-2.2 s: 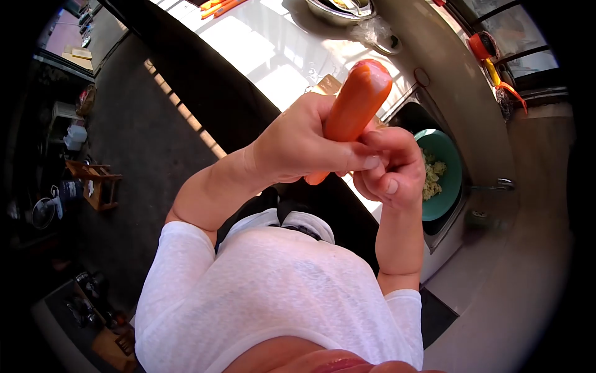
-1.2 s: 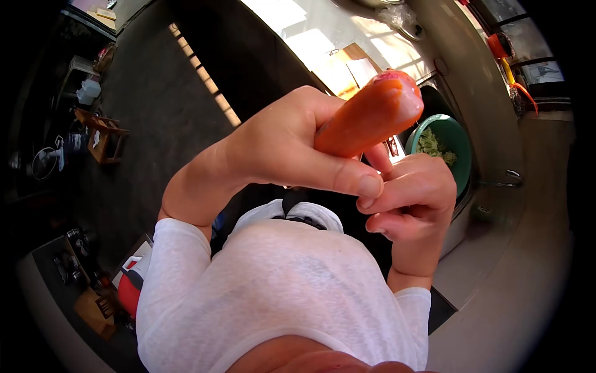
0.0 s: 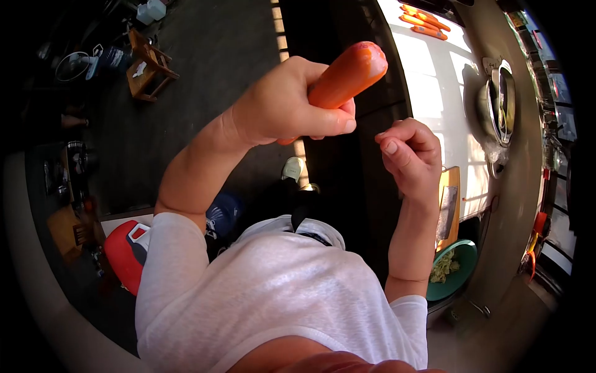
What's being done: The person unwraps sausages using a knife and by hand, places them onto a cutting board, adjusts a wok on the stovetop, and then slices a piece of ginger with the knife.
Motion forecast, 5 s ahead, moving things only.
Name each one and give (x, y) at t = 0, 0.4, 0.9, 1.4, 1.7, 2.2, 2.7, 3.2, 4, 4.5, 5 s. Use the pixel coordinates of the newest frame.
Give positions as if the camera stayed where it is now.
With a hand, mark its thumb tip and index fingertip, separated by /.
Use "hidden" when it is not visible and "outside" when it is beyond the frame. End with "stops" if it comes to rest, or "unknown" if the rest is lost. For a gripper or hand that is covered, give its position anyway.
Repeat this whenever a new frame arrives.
pink ham sausage: (339, 84) (309, 95) (252, 132) (252, 135) (263, 129) (274, 125) (311, 97) (368, 54) (400, 16) (415, 37) (423, 55)
left hand: (349, 124)/(340, 120) (323, 108)/(316, 108) (261, 129)/(259, 130) (258, 133)/(256, 134) (270, 128)/(268, 128) (281, 126)/(279, 126) (321, 107)/(319, 101) (371, 65)/(374, 51) (410, 33)/(414, 10) (416, 47)/(427, 25) (424, 66)/(437, 47)
right hand: (382, 143)/(381, 141) (349, 114)/(348, 117) (311, 112)/(311, 114) (309, 148)/(310, 148) (311, 147)/(311, 148) (312, 143)/(314, 144) (333, 100)/(331, 97) (390, 46)/(392, 41) (433, 32)/(436, 25) (448, 50)/(449, 49) (446, 72)/(449, 71)

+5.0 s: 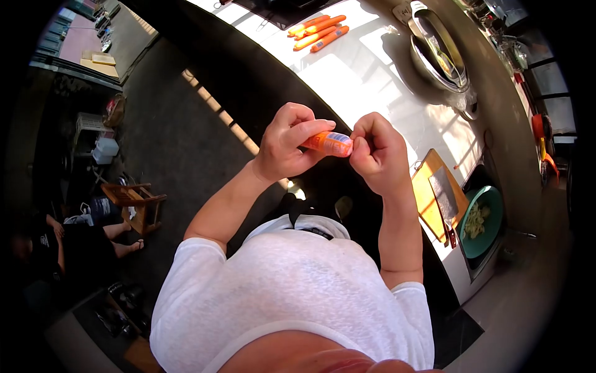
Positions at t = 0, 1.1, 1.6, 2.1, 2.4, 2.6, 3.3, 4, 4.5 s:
pink ham sausage: (323, 143) (401, 162) (403, 150) (414, 169) (411, 170) (414, 168) (413, 167) (430, 163) (451, 173)
steel cleaver with wooden handle: (443, 197) (443, 197) (443, 197) (443, 197) (443, 197) (440, 194) (437, 184) (450, 181) (514, 210)
left hand: (331, 146)/(330, 125) (397, 169)/(414, 154) (410, 137)/(412, 133) (419, 154)/(419, 154) (414, 156)/(415, 154) (416, 153)/(418, 152) (410, 151)/(412, 147) (421, 145)/(429, 145) (450, 152)/(452, 157)
right hand: (353, 143)/(355, 140) (426, 169)/(428, 169) (461, 169)/(451, 162) (466, 190)/(464, 184) (455, 220)/(459, 214) (451, 218)/(455, 213) (447, 202)/(448, 196) (440, 218)/(447, 201) (479, 231)/(478, 223)

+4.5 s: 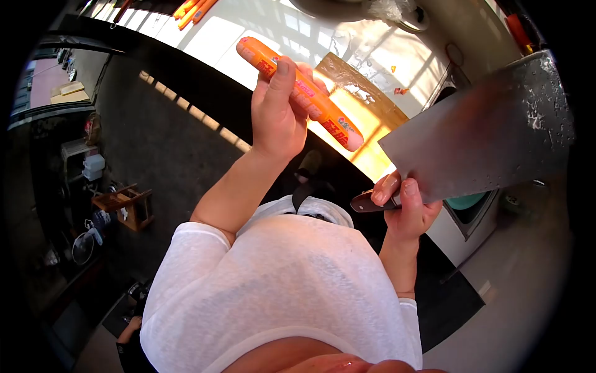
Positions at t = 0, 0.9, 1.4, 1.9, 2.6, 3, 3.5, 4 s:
pink ham sausage: (301, 91) (303, 101) (307, 98) (277, 89) (295, 93) (293, 91) (295, 85) (289, 81)
steel cleaver with wooden handle: (470, 135) (452, 136) (446, 118) (351, 125) (342, 112) stops
left hand: (270, 62)/(297, 67) (277, 64)/(304, 76) (291, 76)/(314, 78) (235, 60)/(273, 58) (299, 79)/(305, 68) (304, 82)/(301, 71) (306, 73)/(294, 56) (301, 65)/(289, 52)
right hand: (409, 181)/(405, 166) (384, 185)/(376, 168) (382, 172)/(369, 162) (367, 158)/(367, 135) (347, 148)/(362, 149) (341, 146)/(351, 142) (341, 138)/(353, 132) (338, 140)/(351, 127)

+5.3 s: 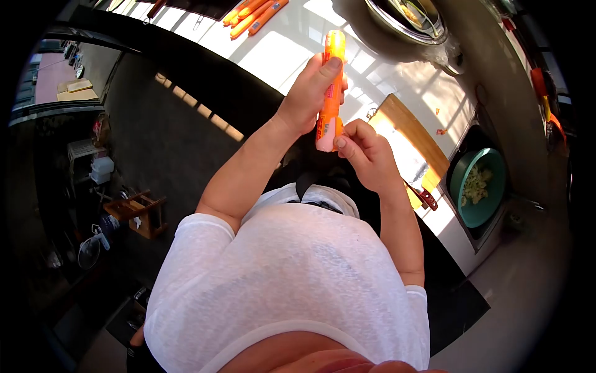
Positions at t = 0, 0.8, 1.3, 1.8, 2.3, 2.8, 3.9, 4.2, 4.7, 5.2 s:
pink ham sausage: (331, 91) (315, 89) (321, 106) (331, 111) (347, 120) (372, 129) (416, 189) (412, 188) (411, 179) (385, 181)
orange plastic sausage wrapper: (332, 91) (321, 82) (327, 96) (343, 99) (369, 103) (398, 108) (440, 143) (444, 140) (442, 130) (460, 107)
left hand: (331, 55)/(346, 62) (316, 57)/(341, 67) (329, 74)/(337, 84) (347, 81)/(356, 93) (366, 93)/(378, 109) (385, 101)/(394, 120) (436, 179)/(429, 183) (430, 179)/(432, 178) (430, 175)/(431, 166) (405, 178)/(405, 166)
right hand: (337, 141)/(338, 141) (327, 118)/(332, 115) (331, 119)/(335, 115) (352, 109)/(356, 107) (387, 101)/(392, 102) (419, 101)/(421, 102) (469, 133)/(467, 129) (475, 132)/(474, 129) (472, 122)/(469, 119) (477, 129)/(476, 127)

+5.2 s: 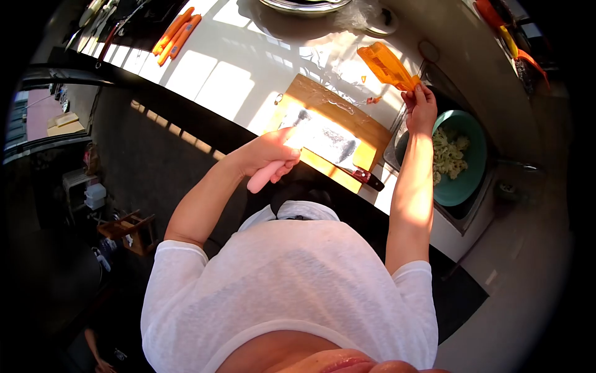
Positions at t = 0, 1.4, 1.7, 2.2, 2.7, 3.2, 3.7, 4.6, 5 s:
pink ham sausage: (277, 163) (313, 128) (325, 111) (286, 72) (278, 86) (279, 90) (325, 139) (318, 135) (318, 135)
orange plastic sausage wrapper: (387, 66) (385, 95) stops
steel cleaver with wooden handle: (328, 143) (328, 143) (328, 143) (312, 160) (346, 134) (329, 148) (355, 132) stops
left hand: (297, 155)/(308, 143) (313, 135)/(329, 119) (322, 111)/(328, 106) (295, 78)/(296, 65) (285, 93)/(288, 78) (287, 98)/(290, 82) (318, 139)/(323, 136) (198, 107)/(207, 84) (106, 61)/(106, 53)
right hand: (418, 85)/(417, 84) (393, 106)/(400, 109) (376, 142)/(388, 129) (348, 207)/(340, 189) (353, 187)/(359, 167) (346, 202)/(347, 185) (355, 187)/(361, 169) (250, 136)/(259, 117) (154, 72)/(161, 63)

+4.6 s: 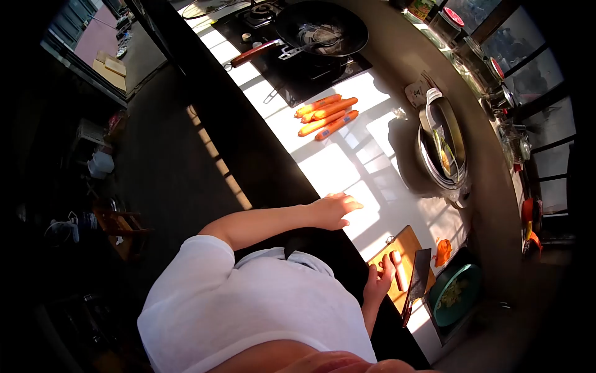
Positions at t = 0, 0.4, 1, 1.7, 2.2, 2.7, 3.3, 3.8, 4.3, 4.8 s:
black wok with wooden handle: (321, 30) (321, 30) (317, 26) (317, 30) (371, 264) (326, 369) (324, 348) (329, 98) (292, 11) (303, 13)
metal spatula: (312, 43) (312, 43) (310, 36) (366, 160) (263, 347) (259, 367) (278, 348) (310, 225) (319, 69) (295, 23)
left hand: (344, 223)/(360, 208) (259, 83)/(262, 71) (267, 51)/(274, 62) (245, 93)/(250, 93) (229, 227)/(245, 218) (229, 272)/(247, 269) (220, 228)/(236, 223) (213, 112)/(225, 107) (246, 47)/(250, 51) (251, 47)/(255, 53)
right hand: (372, 267)/(384, 256) (328, 164)/(330, 154) (302, 51)/(294, 54) (282, 207)/(293, 200) (222, 326)/(230, 325) (212, 331)/(221, 335) (226, 319)/(237, 323) (234, 252)/(238, 248) (249, 123)/(248, 118) (275, 51)/(272, 50)

